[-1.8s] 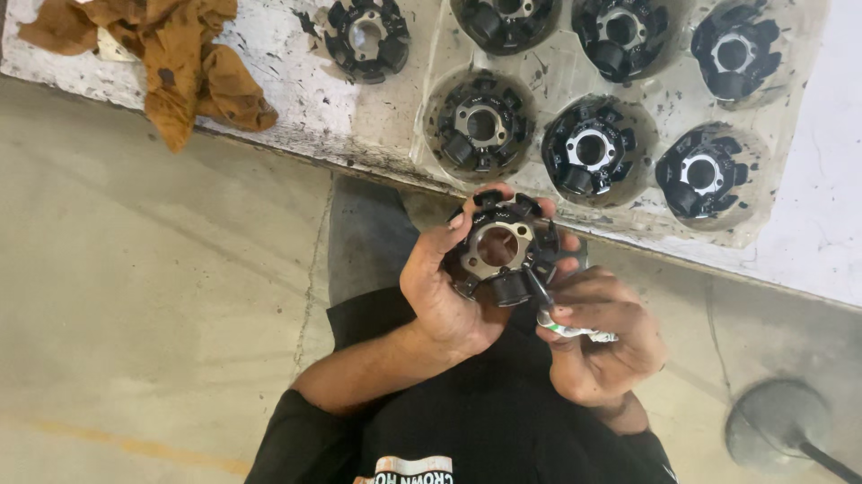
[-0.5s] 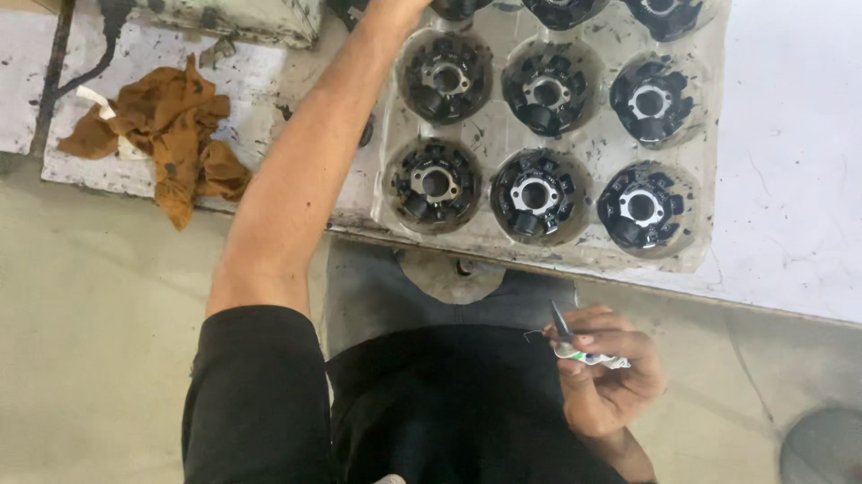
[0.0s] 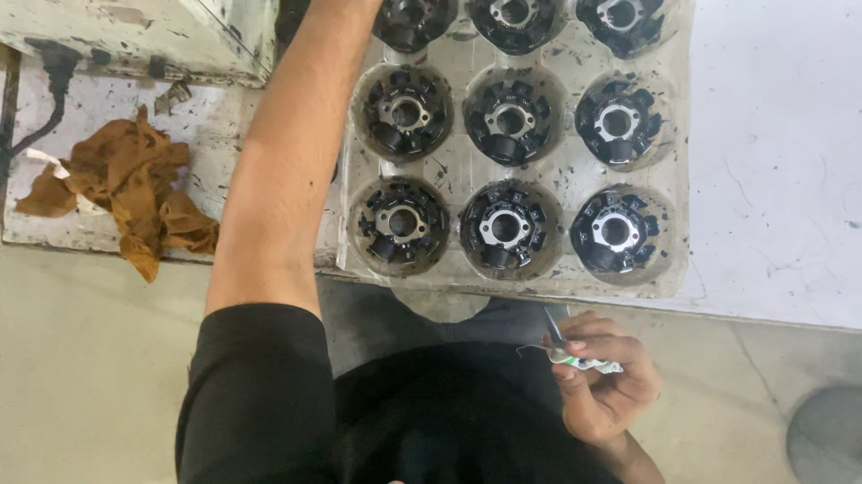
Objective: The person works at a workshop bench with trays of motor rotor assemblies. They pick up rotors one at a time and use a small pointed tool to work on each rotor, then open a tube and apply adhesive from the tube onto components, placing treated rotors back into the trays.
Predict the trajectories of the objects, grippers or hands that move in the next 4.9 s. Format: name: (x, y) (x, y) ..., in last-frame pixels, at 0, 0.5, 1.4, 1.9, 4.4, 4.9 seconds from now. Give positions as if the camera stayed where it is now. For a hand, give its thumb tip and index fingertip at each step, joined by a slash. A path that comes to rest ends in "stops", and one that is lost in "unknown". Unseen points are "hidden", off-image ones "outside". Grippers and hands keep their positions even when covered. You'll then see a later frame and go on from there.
crumpled adhesive tube with black nozzle: (572, 359) (590, 364) (496, 452) (499, 445) (595, 385) (578, 382)
black rotor with metal hub: hidden hidden (409, 408) (424, 389) hidden hidden
black rotor with metal hub: (513, 13) (513, 13) (513, 13) (513, 13) (513, 13) (491, 38)
right hand: (562, 359)/(578, 347) (563, 357)/(595, 349) (485, 434)/(487, 431) (489, 424)/(491, 428) (585, 384)/(603, 369) (566, 382)/(587, 368)

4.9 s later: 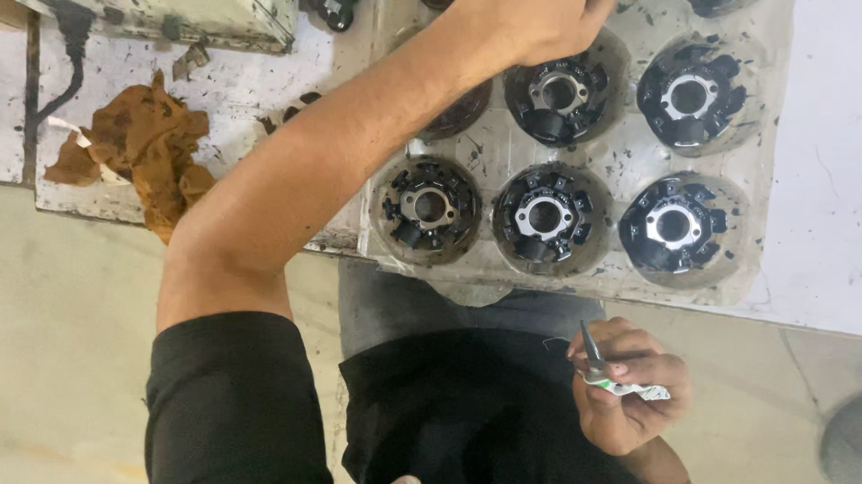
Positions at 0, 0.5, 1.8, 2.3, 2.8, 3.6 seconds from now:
crumpled adhesive tube with black nozzle: (613, 386) (622, 425) (477, 450) (491, 441) (491, 453) (520, 432)
black rotor with metal hub: outside (520, 20) (381, 396) (405, 390) (414, 382) (442, 352)
left hand: (582, 11)/(559, 20) (508, 31)/(518, 29) (361, 437)/(404, 373) (384, 424)/(431, 376) (367, 388)/(420, 358) (392, 315)/(445, 307)
right hand: (600, 384)/(624, 372) (613, 423)/(632, 409) (462, 434)/(466, 429) (479, 424)/(483, 427) (479, 433)/(484, 435) (504, 413)/(512, 415)

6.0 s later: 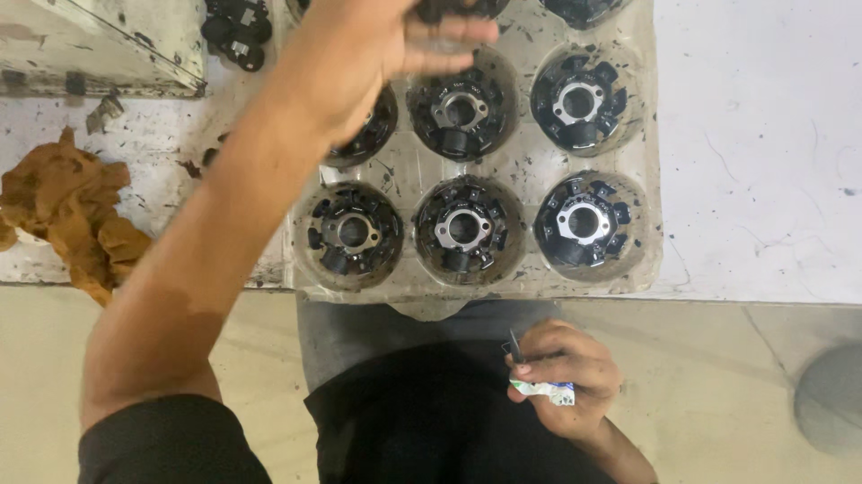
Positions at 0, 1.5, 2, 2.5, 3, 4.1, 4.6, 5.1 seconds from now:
crumpled adhesive tube with black nozzle: (535, 387) (479, 451) (493, 434) (506, 437) (509, 434) (557, 375) (556, 373) (562, 404)
black rotor with metal hub: hidden (390, 392) (403, 366) (416, 364) (426, 359) hidden hidden hidden
left hand: outside (370, 416)/(419, 368) (345, 352)/(398, 319) (368, 342)/(423, 317) (370, 325)/(434, 309) unknown
right hand: (505, 378)/(519, 367) (465, 435)/(468, 436) (476, 425)/(484, 424) (490, 420)/(500, 418) (488, 414)/(499, 418) (536, 372)/(551, 362) (528, 376)/(548, 361) (538, 390)/(558, 391)

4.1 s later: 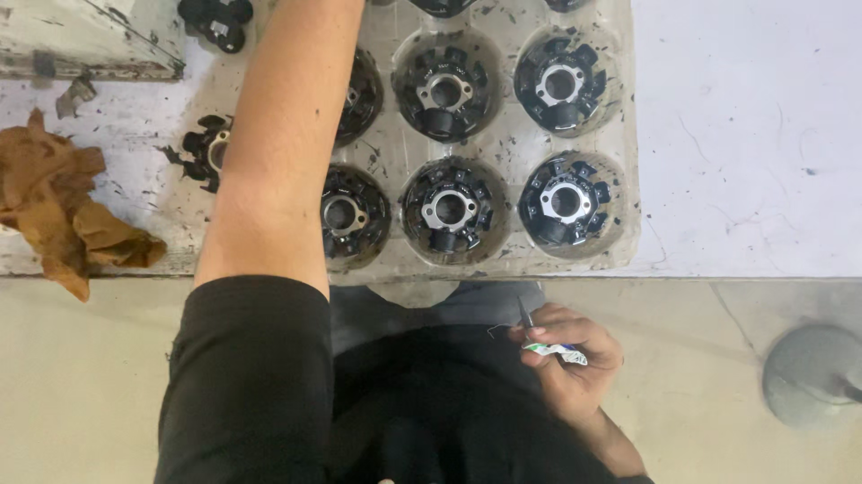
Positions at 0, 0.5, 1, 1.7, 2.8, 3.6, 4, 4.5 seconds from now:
crumpled adhesive tube with black nozzle: (544, 350) (543, 347) (550, 377) (481, 437) (472, 435) (492, 421) (493, 416) (499, 404)
black rotor with metal hub: (566, 3) hidden hidden (383, 388) (390, 366) (412, 344) (419, 340) (422, 331)
right hand: (524, 348)/(538, 337) (517, 351)/(536, 336) (526, 365)/(545, 364) (457, 429)/(474, 423) (449, 430)/(464, 423) (477, 393)/(486, 404) (480, 402)/(491, 401) (488, 400)/(496, 394)

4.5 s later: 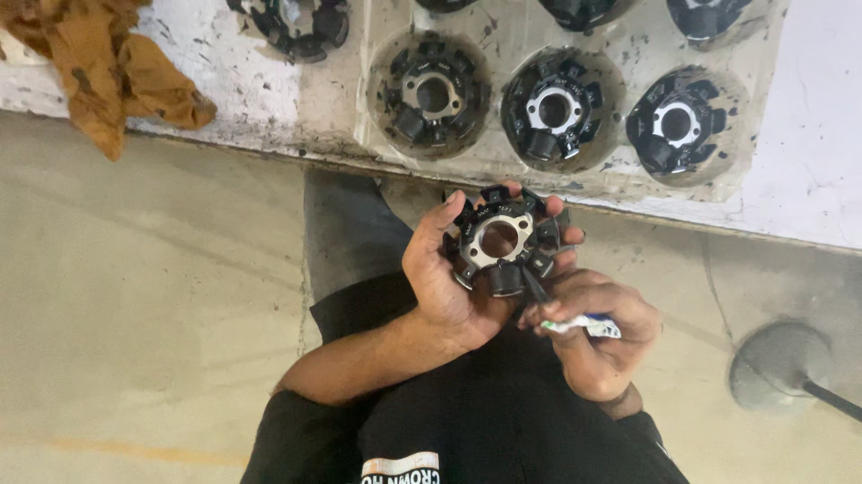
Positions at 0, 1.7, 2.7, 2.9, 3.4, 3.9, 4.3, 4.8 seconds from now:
crumpled adhesive tube with black nozzle: (568, 324) (647, 281) (558, 344) (564, 347) (563, 353) (572, 350) (586, 348) (587, 342)
black rotor with metal hub: hidden outside (505, 283) (508, 285) (512, 266) (506, 249) (515, 254) (516, 252)
left hand: (449, 192)/(516, 189) outside (504, 328)/(551, 264) (509, 329)/(556, 269) (502, 300)/(545, 247) (449, 227)/(504, 213) (458, 215)/(520, 210) (465, 213)/(526, 201)
right hand: (558, 319)/(565, 315) (640, 283)/(648, 267) (546, 337)/(537, 330) (549, 335)/(542, 332) (546, 334)/(541, 335) (552, 331)/(555, 332) (566, 334)/(572, 334) (564, 329)/(570, 331)

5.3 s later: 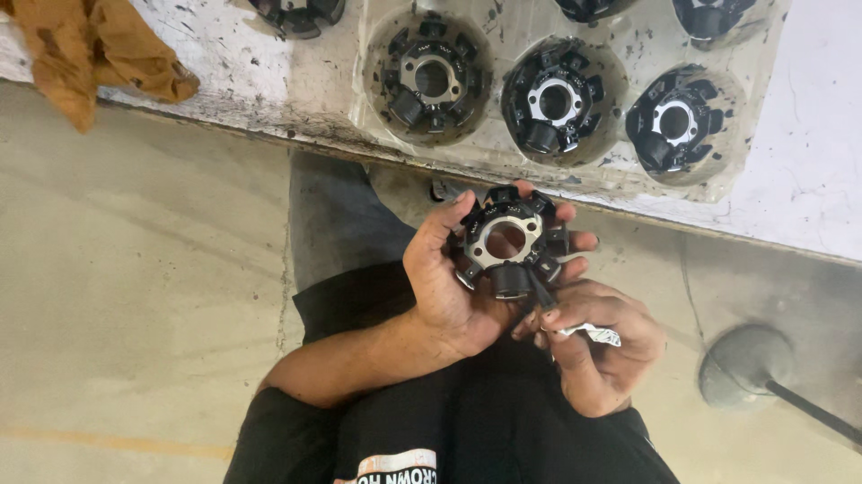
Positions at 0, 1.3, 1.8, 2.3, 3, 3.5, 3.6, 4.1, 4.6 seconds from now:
crumpled adhesive tube with black nozzle: (575, 329) (593, 259) (590, 259) (598, 263) (542, 331) (558, 340) (559, 344) (562, 352) (586, 348)
black rotor with metal hub: (506, 242) hidden outside outside hidden hidden hidden hidden hidden
black rotor with metal hub: hidden hidden hidden hidden (483, 241) (500, 282) (501, 280) (496, 268) (494, 252)
right hand: (558, 322)/(558, 318) (577, 253)/(579, 242) (571, 249)/(575, 240) (590, 260)/(590, 243) (536, 325)/(520, 313) (548, 331)/(532, 330) (547, 332)/(531, 334) (542, 332)/(530, 340) (564, 342)/(566, 333)

